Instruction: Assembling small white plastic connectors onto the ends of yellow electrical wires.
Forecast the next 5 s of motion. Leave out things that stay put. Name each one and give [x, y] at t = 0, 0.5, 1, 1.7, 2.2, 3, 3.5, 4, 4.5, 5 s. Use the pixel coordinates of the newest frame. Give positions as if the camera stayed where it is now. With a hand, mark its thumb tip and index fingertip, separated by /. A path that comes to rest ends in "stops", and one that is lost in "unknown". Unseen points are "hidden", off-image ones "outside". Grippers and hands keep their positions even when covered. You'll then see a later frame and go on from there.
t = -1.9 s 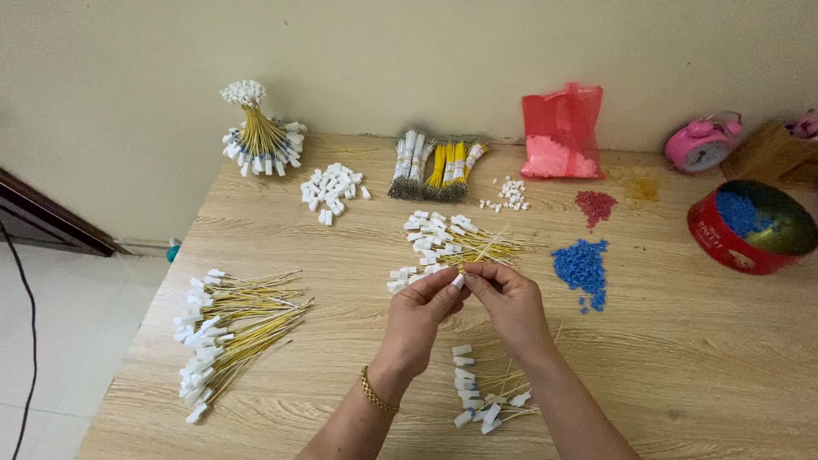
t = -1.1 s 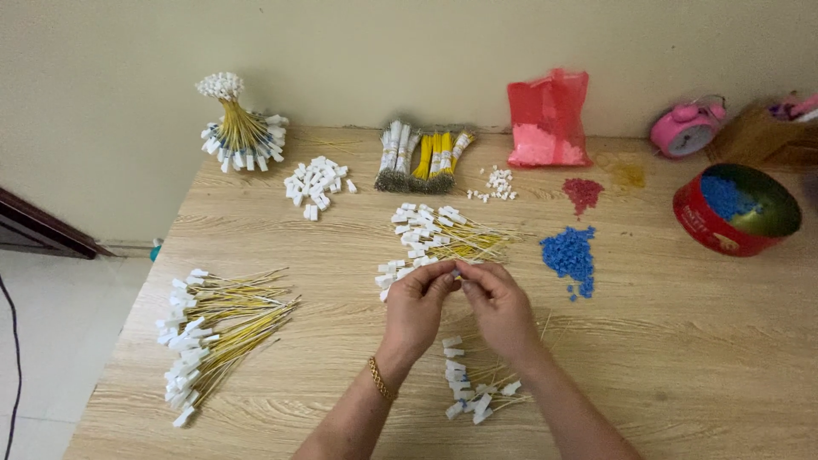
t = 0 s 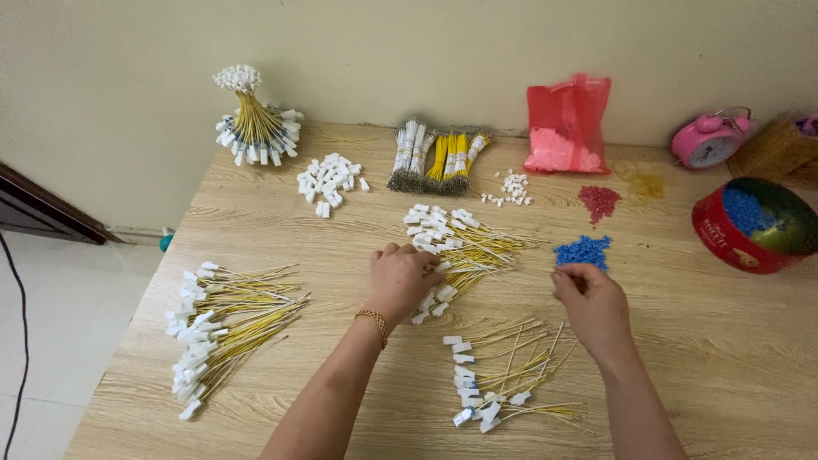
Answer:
yellow wire pair with white connector: hidden [466, 253] [484, 253] [506, 272] [505, 314] [484, 343] stops
yellow wire pair with white connector: hidden hidden hidden hidden hidden hidden [465, 284] [474, 280] [470, 259] [480, 267]
left hand: [443, 278]/[434, 264] [442, 270]/[434, 265] [443, 272]/[445, 256] [468, 286]/[469, 273] [465, 313]/[466, 302] [433, 313]/[423, 273] [440, 289]/[436, 283] [444, 300]/[435, 298] [450, 299]/[455, 289] [458, 298]/[462, 288]
right hand: [556, 277]/[557, 272] [502, 267]/[502, 266] [472, 273]/[469, 264] [477, 287]/[467, 270] [545, 293]/[545, 279] [580, 298]/[592, 300] [582, 290]/[590, 291] [509, 289]/[507, 281] [463, 290]/[457, 279] [468, 295]/[463, 279]

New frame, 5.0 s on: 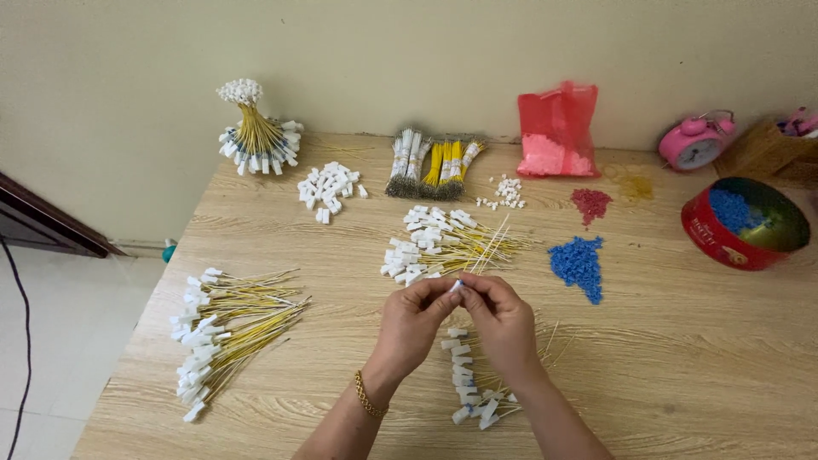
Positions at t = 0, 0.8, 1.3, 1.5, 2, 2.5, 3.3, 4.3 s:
yellow wire pair with white connector: [476, 264] [483, 269] [499, 327] [499, 327] [499, 327] [499, 327] hidden hidden
yellow wire pair with white connector: hidden hidden [490, 264] [490, 266] [484, 270] [473, 279] [488, 268] [501, 277]
left hand: [455, 295]/[459, 285] [460, 298]/[465, 287] [464, 332]/[455, 322] [479, 305]/[459, 291] [465, 284]/[457, 278] [452, 297]/[447, 289] [464, 299]/[464, 288] [474, 301]/[477, 292]
right hand: [465, 292]/[460, 277] [468, 309]/[462, 284] [565, 284]/[578, 290] [567, 278]/[582, 289] [577, 287]/[582, 287] [559, 283]/[571, 289] [481, 294]/[476, 284] [486, 310]/[476, 290]

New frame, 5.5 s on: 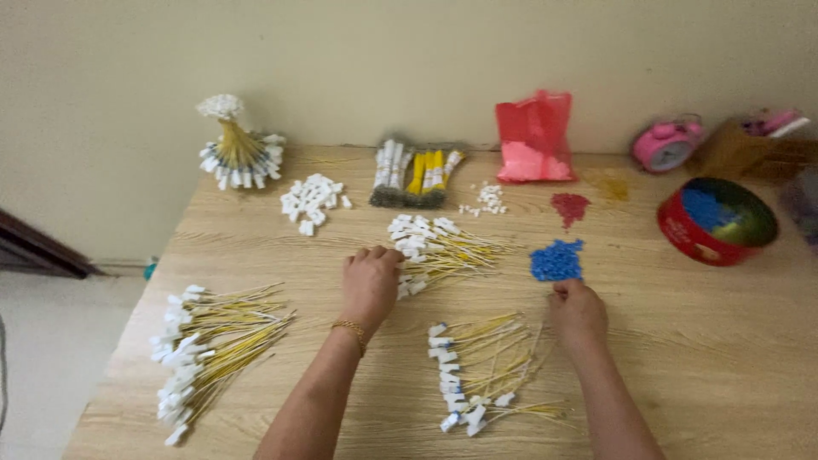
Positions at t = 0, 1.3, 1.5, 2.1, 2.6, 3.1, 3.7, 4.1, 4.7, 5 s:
yellow wire pair with white connector: hidden [420, 288] [438, 285] [468, 287] [474, 284] [471, 321] hidden hidden hidden hidden
yellow wire pair with white connector: hidden hidden hidden hidden hidden hidden [424, 280] [422, 286] [447, 284] [446, 282]
left hand: [396, 269]/[400, 261] [412, 317]/[419, 306] [430, 315]/[434, 304] [451, 322]/[458, 310] [453, 311]/[459, 302] [427, 304]/[426, 301] [398, 294]/[396, 284] [399, 304]/[397, 292] [432, 326]/[436, 310] [432, 325]/[434, 306]
right hand: [551, 293]/[558, 288] [531, 283]/[539, 283] [506, 288]/[511, 286] [461, 312]/[455, 306] [469, 304]/[461, 293] [524, 276]/[539, 282] [502, 290]/[499, 283] [462, 307]/[459, 303] [454, 316]/[449, 308] [464, 315]/[460, 309]

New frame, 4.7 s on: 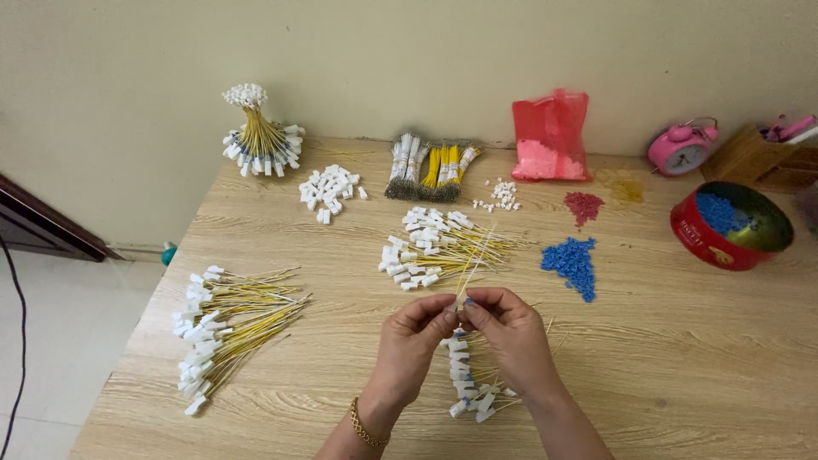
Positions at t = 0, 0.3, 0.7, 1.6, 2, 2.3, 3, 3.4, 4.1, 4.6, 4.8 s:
yellow wire pair with white connector: [467, 275] [466, 273] [485, 280] [482, 278] [495, 309] [480, 317] hidden hidden hidden hidden hidden
yellow wire pair with white connector: hidden hidden hidden hidden hidden hidden [462, 275] [479, 278] [485, 279] [481, 314] [478, 315]
left hand: [450, 315]/[454, 300] [450, 314]/[452, 296] [460, 320]/[462, 304] [466, 313]/[468, 298] [461, 312]/[468, 307] [439, 308]/[444, 302] [442, 286]/[435, 277] [455, 311]/[453, 295] [461, 308]/[462, 294] [460, 342]/[460, 319] [417, 304]/[416, 292]
right hand: [472, 306]/[466, 299] [481, 306]/[477, 300] [476, 307]/[476, 299] [473, 314]/[470, 296] [572, 288]/[577, 285] [562, 282]/[575, 288] [502, 289]/[502, 284] [465, 304]/[460, 294] [472, 319]/[460, 292] [574, 291]/[582, 288] [567, 291]/[580, 296]

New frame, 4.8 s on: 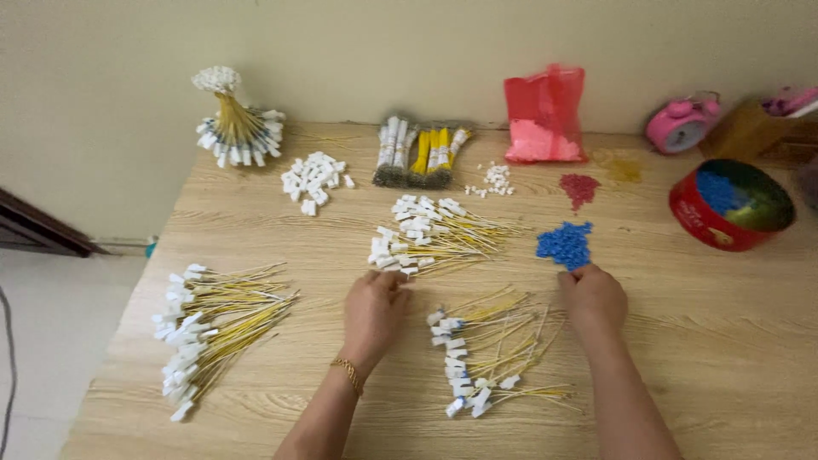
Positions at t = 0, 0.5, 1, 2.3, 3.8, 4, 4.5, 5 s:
yellow wire pair with white connector: hidden [433, 269] [453, 261] [467, 269] hidden hidden hidden hidden
yellow wire pair with white connector: hidden hidden [433, 265] [433, 265] [472, 270] stops
left hand: [406, 294]/[405, 282] [400, 281]/[397, 274] [431, 300]/[437, 296] [448, 305]/[450, 299] [443, 304]/[450, 297] [449, 309]/[457, 301] [451, 311]/[456, 299] [456, 306]/[464, 297]
right hand: [561, 275]/[574, 279] [522, 269]/[517, 263] [458, 297]/[449, 291] [456, 306]/[447, 291] [461, 300]/[456, 289] [462, 301]/[458, 293] [463, 308]/[458, 296] [469, 308]/[461, 292]

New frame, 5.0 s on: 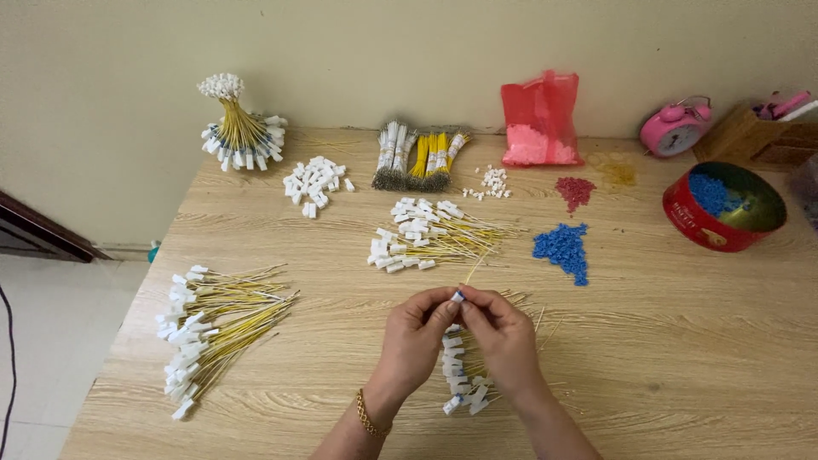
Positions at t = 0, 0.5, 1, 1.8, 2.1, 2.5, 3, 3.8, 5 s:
yellow wire pair with white connector: [474, 271] [473, 286] [463, 298] [463, 298] [463, 298] hidden hidden hidden hidden
yellow wire pair with white connector: hidden hidden hidden [438, 253] [445, 269] [474, 271] [485, 275] [480, 308] hidden
left hand: [454, 305]/[462, 296] [453, 308]/[459, 301] [425, 277]/[423, 265] [425, 275]/[424, 260] [412, 289]/[419, 279] [438, 296]/[444, 283] [456, 313]/[463, 299] [459, 324]/[459, 303] [420, 282]/[427, 273]
right hand: [467, 307]/[459, 291] [462, 320]/[458, 302] [592, 289]/[595, 282] [539, 292]/[542, 285] [539, 288]/[546, 283] [492, 300]/[483, 289] [469, 306]/[461, 295] [541, 283]/[547, 278] [473, 294]/[468, 283]

